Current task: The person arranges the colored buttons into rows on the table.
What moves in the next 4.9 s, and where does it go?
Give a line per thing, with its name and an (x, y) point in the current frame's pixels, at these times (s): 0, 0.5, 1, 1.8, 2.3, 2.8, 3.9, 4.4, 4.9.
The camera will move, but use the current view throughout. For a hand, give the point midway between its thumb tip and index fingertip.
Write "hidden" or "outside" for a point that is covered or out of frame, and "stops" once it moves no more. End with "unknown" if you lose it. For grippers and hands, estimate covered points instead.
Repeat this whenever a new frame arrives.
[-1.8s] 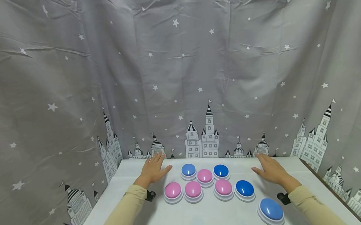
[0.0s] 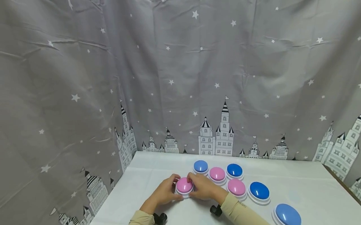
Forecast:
pink button: (184, 186) (179, 198) (172, 219) stops
pink button: (205, 186) (205, 186) (205, 186) (205, 186) (206, 187) (205, 187) (179, 191) (179, 194) (181, 195)
left hand: (175, 187) (170, 198) (163, 219) (177, 201) (193, 186) (198, 188) (171, 192) (171, 196) (175, 182)
right hand: (181, 189) (176, 199) (171, 220) (186, 199) (204, 187) (202, 188) (178, 199) (178, 203) (185, 186)

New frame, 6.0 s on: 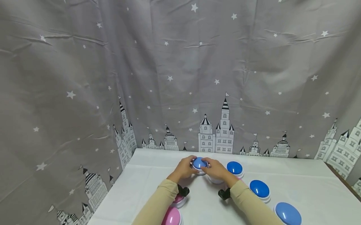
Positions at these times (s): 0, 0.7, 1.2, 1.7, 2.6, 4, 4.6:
light blue button: (200, 164) (195, 174) (196, 192) (196, 215) (197, 222) stops
pink button: (237, 184) (237, 184) (237, 184) (237, 184) (237, 184) (237, 186) (227, 182)
left hand: (191, 164) (187, 173) (186, 192) (186, 215) (192, 214) (228, 185) (218, 181)
right hand: (194, 163) (194, 177) (195, 198) (197, 222) (203, 218) (234, 185) (224, 184)

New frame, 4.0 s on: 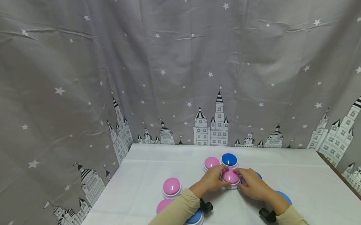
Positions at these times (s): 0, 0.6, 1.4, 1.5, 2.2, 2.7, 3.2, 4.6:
pink button: (231, 178) (221, 175) (195, 184) (194, 185) (191, 188) stops
pink button: (212, 163) (212, 163) (212, 163) (212, 163) (212, 163) (212, 163) (211, 165) (212, 173)
left hand: (223, 177) (213, 174) (189, 183) (187, 185) (185, 188) (192, 174) (202, 165) (204, 174)
right hand: (228, 177) (218, 176) (194, 186) (193, 188) (192, 192) (201, 177) (210, 167) (209, 180)

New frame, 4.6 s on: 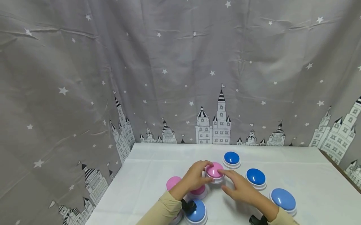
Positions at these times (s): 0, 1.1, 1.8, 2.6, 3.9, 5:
pink button: (215, 171) (221, 207) (221, 210) stops
dark blue button: (232, 159) (232, 159) (232, 159) (232, 159) (229, 161) (220, 185)
left hand: (207, 173) (212, 209) (212, 213) (218, 176) (219, 162) (210, 184)
right hand: (212, 178) (218, 218) (219, 221) (229, 174) (227, 163) (218, 188)

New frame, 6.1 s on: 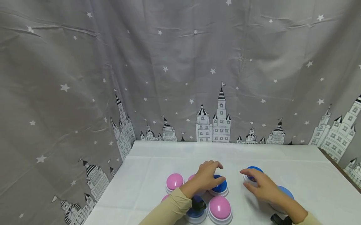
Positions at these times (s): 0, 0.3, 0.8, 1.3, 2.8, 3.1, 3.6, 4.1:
dark blue button: (254, 172) (255, 176) (255, 177) (250, 186) (248, 214) stops
light blue button: (284, 194) (284, 194) (284, 194) (284, 194) (278, 192) (280, 193) (276, 190) (251, 183)
left hand: (218, 173) (236, 169) (247, 176) (243, 185) (258, 195) (268, 194) (267, 194) (242, 187)
right hand: (234, 176) (249, 174) (250, 178) (248, 188) (269, 192) (279, 193) (272, 192) (249, 186)

